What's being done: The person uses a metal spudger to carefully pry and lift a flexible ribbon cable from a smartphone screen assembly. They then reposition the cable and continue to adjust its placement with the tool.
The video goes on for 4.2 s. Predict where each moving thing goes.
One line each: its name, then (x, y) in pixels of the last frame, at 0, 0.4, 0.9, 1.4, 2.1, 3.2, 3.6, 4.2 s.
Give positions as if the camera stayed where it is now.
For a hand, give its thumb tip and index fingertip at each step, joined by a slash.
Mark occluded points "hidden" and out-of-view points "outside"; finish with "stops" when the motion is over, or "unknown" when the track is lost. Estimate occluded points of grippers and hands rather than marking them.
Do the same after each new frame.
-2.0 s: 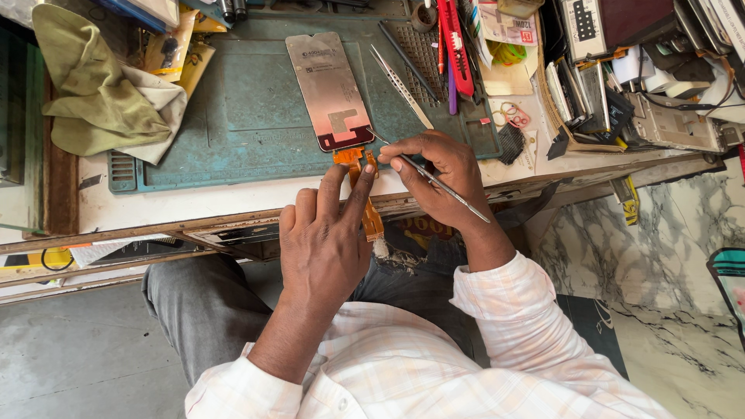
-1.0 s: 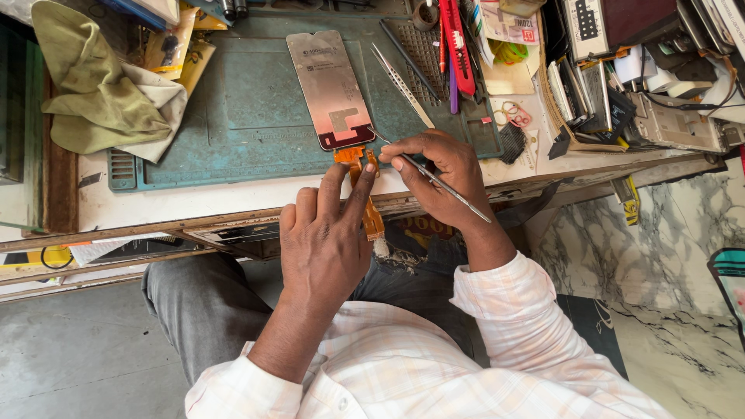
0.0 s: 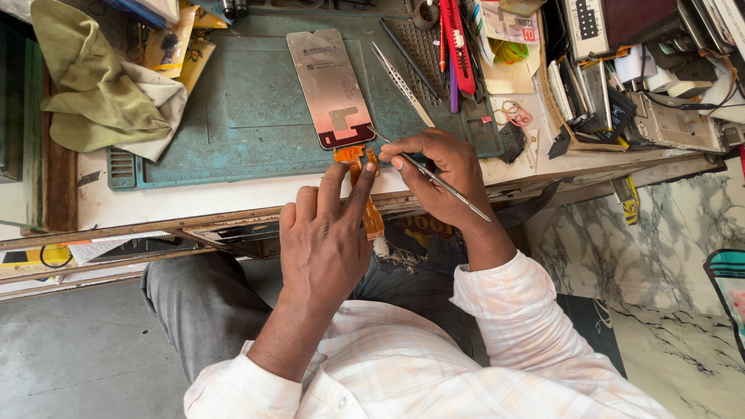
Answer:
metal spudger: (430, 173) (433, 175) (453, 154) (450, 156) stops
right hand: (392, 161)/(388, 150) (394, 160)/(390, 145) (408, 155)/(402, 143) (403, 157)/(398, 149) stops

